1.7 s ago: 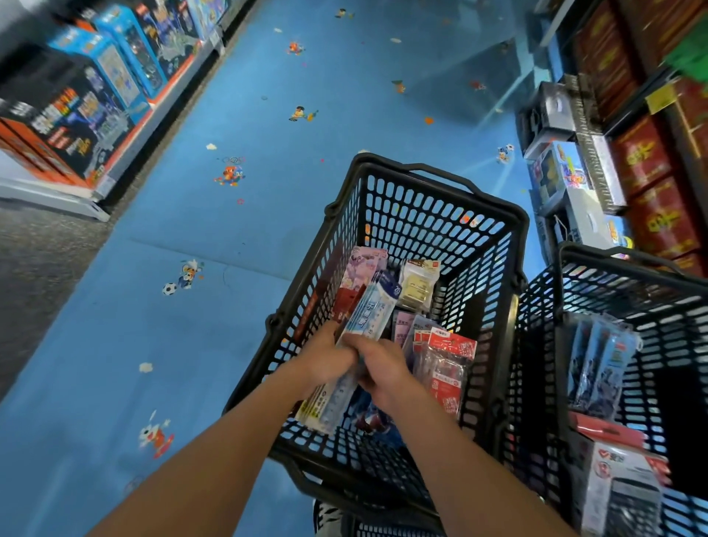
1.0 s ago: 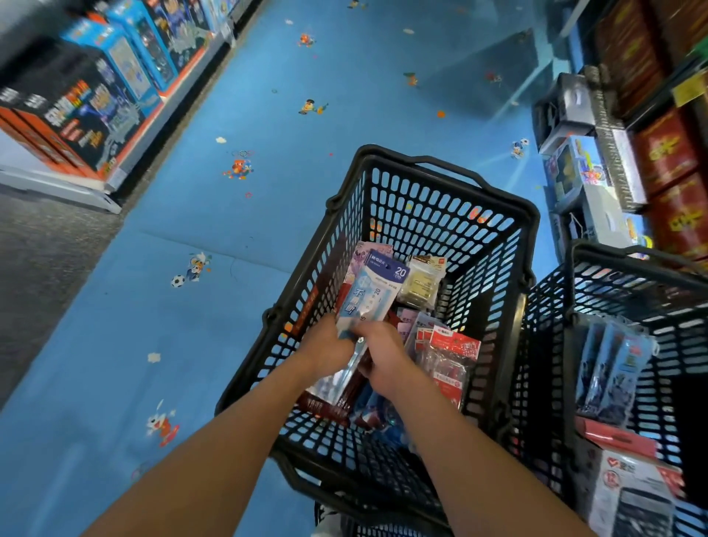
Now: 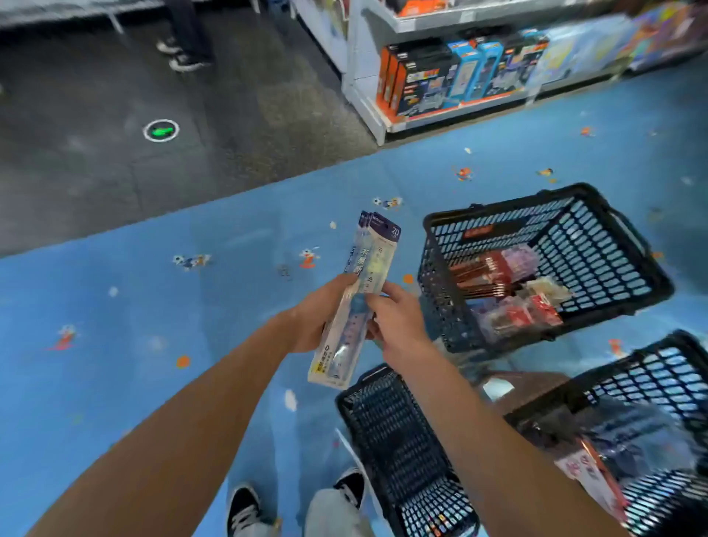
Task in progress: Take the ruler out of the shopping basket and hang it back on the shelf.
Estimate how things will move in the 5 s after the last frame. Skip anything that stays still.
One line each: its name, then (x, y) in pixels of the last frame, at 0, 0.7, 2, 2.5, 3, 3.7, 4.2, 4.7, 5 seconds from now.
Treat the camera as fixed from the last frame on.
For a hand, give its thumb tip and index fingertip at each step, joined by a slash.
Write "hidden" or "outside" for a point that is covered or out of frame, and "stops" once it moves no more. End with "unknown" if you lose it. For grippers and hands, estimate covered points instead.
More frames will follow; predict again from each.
packaged ruler with blue header: (355, 301) outside hidden hidden outside hidden hidden hidden hidden
left hand: (354, 278)/(379, 301) outside unknown
right hand: (360, 298)/(358, 286) outside unknown

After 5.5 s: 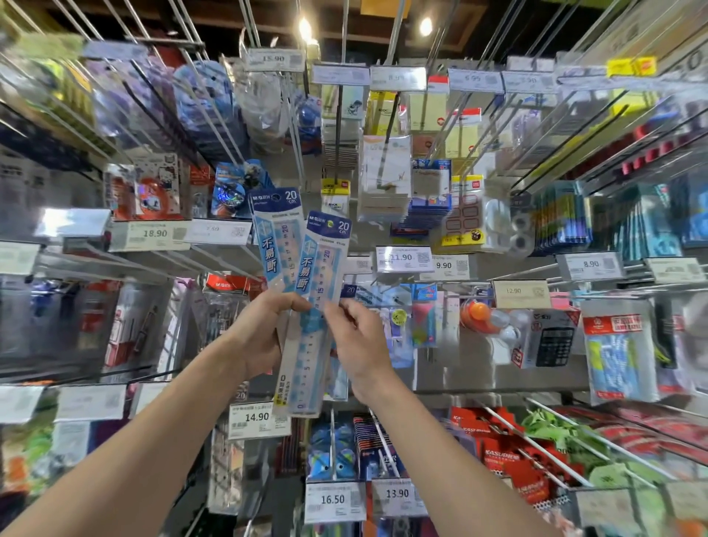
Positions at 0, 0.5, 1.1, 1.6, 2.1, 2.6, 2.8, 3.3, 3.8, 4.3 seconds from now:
packaged ruler with blue header: (312, 316) (343, 316) (372, 384) (350, 364) (348, 364) (340, 406) (340, 406) (340, 406) (340, 406) hidden
packaged ruler with blue header: (284, 271) (294, 281) (302, 279) (298, 273) (302, 278) (302, 278) (305, 280) (323, 282) (360, 391) (348, 358)
packaged ruler with blue header: hidden hidden hidden hidden hidden hidden hidden (291, 264) (294, 276) (298, 277)
left hand: (311, 308)/(325, 288) (308, 293)/(326, 283) (314, 289)/(331, 276) (309, 282)/(328, 271) (313, 289)/(331, 278) (314, 291)/(333, 280) (319, 276)/(338, 286) (285, 234)/(327, 265) (273, 229)/(318, 258) (277, 231)/(326, 255)
right hand: (327, 302)/(316, 311) (350, 309)/(346, 305) (374, 367)/(372, 362) (355, 349)/(353, 343) (354, 354)/(359, 350) (297, 314)/(317, 303) (299, 314)/(321, 309) (321, 323)/(325, 314) (370, 400)/(357, 405) (354, 357)/(361, 358)

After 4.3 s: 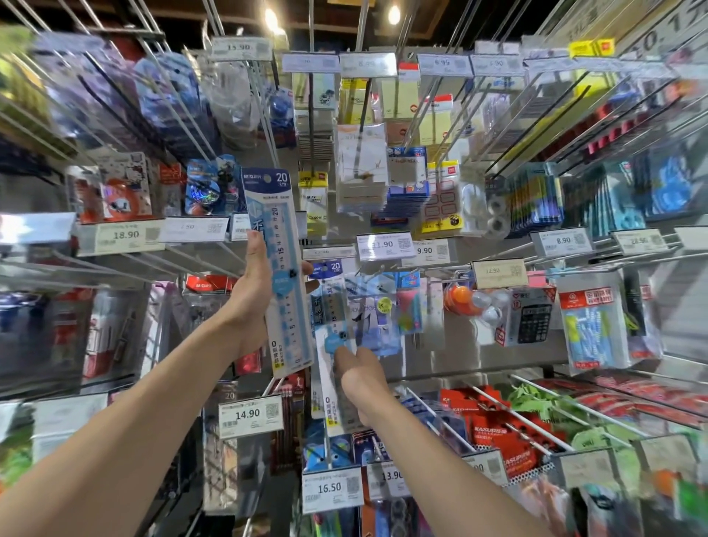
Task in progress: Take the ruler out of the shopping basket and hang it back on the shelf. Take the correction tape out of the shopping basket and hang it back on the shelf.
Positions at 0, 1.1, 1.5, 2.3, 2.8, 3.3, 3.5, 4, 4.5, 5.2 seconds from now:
packaged ruler with blue header: (336, 349) (325, 297) hidden hidden hidden hidden hidden hidden hidden hidden
packaged ruler with blue header: (280, 271) (282, 282) (334, 370) (338, 352) (332, 352) (324, 338) (324, 338) (324, 338) (324, 338) hidden
left hand: (255, 224)/(307, 247) (259, 236)/(310, 275) (264, 238)/(312, 267) (269, 233)/(311, 252) (275, 238)/(313, 254) (307, 326)/(301, 321) (296, 346)/(289, 333) (246, 262)/(236, 280) unknown
right hand: (342, 347)/(349, 348) (293, 303)/(290, 317) (340, 379)/(341, 400) (344, 355)/(342, 372) (339, 357)/(342, 361) (335, 376)/(346, 368) (336, 372)/(344, 367) (316, 266)/(328, 268) outside/(57, 150) unknown

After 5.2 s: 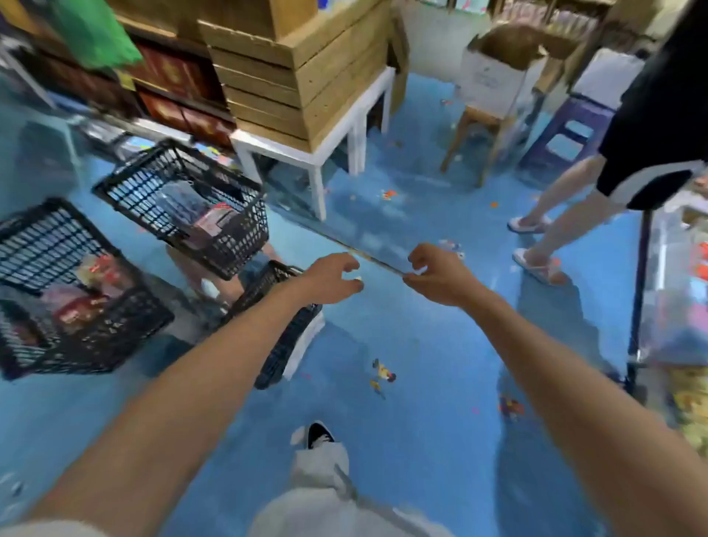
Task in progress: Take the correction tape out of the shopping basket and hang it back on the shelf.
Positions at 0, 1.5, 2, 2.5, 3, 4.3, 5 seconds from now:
bunch of clear packs with red headers: (105, 277) (61, 262) (80, 268) (78, 268) (83, 268) (49, 296) (38, 289)
left hand: (361, 285)/(355, 268) (79, 291)/(74, 286) (109, 288)/(107, 280) (108, 271)/(120, 279) (112, 274)/(124, 278) (65, 296)/(65, 299) (65, 287)/(82, 291)
right hand: (410, 280)/(414, 266) (72, 270)/(83, 268) (101, 281)/(108, 288) (96, 275)/(95, 277) (99, 275)/(100, 270) (112, 303)/(122, 303) (45, 283)/(49, 280)

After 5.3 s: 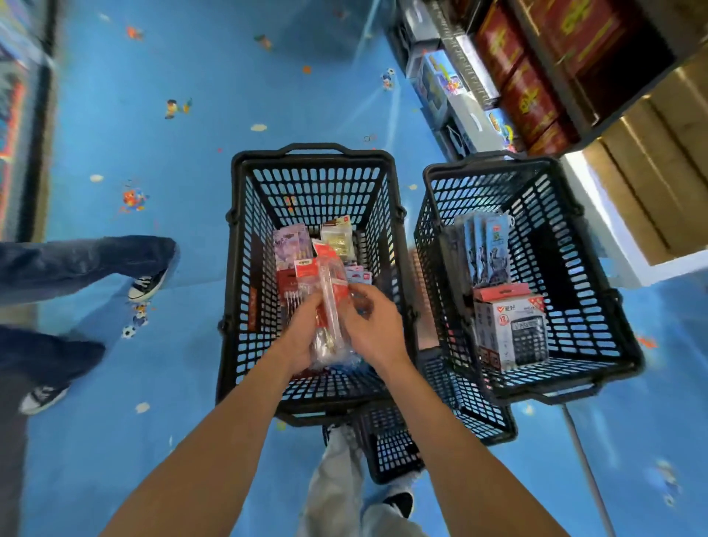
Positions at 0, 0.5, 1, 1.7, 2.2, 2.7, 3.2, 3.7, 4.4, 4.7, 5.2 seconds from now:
bunch of clear packs with red headers: (324, 310) (433, 382) outside hidden hidden hidden hidden hidden hidden hidden hidden
left hand: (332, 289)/(355, 301) (429, 339)/(473, 375) outside unknown
right hand: (339, 297)/(339, 289) (428, 382)/(442, 377) outside/(672, 531) unknown

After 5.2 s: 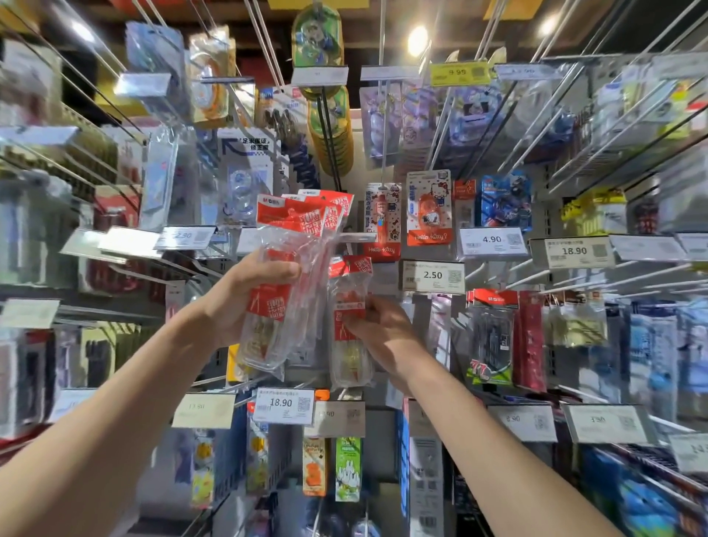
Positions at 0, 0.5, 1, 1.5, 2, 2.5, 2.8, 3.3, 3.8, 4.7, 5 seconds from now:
clear stationery pack with red header: (272, 288) (272, 301) (276, 340) (312, 336) (361, 342) (355, 319) (351, 323) (349, 321) (350, 315) (350, 324) (348, 321)
bunch of clear packs with red headers: (315, 271) (315, 285) (310, 305) (283, 343) (281, 334) (294, 282) (298, 286) (297, 287) (295, 289) (294, 293) (291, 299)
left hand: (310, 278)/(323, 266) (309, 292)/(322, 279) (303, 324)/(306, 306) (297, 304)/(317, 299) (298, 319)/(302, 307) (304, 263)/(321, 269) (315, 271)/(327, 271) (317, 274)/(328, 273) (314, 274)/(329, 270) (314, 280)/(322, 280) (314, 287)/(318, 283)
right hand: (341, 315)/(343, 298) (349, 321)/(356, 316) (302, 349)/(307, 334) (306, 356)/(314, 340) (345, 360)/(352, 347) (354, 341)/(353, 315) (340, 335)/(346, 319) (351, 341)/(349, 318) (349, 332)/(348, 318) (350, 322)/(363, 314) (362, 313)/(359, 310)

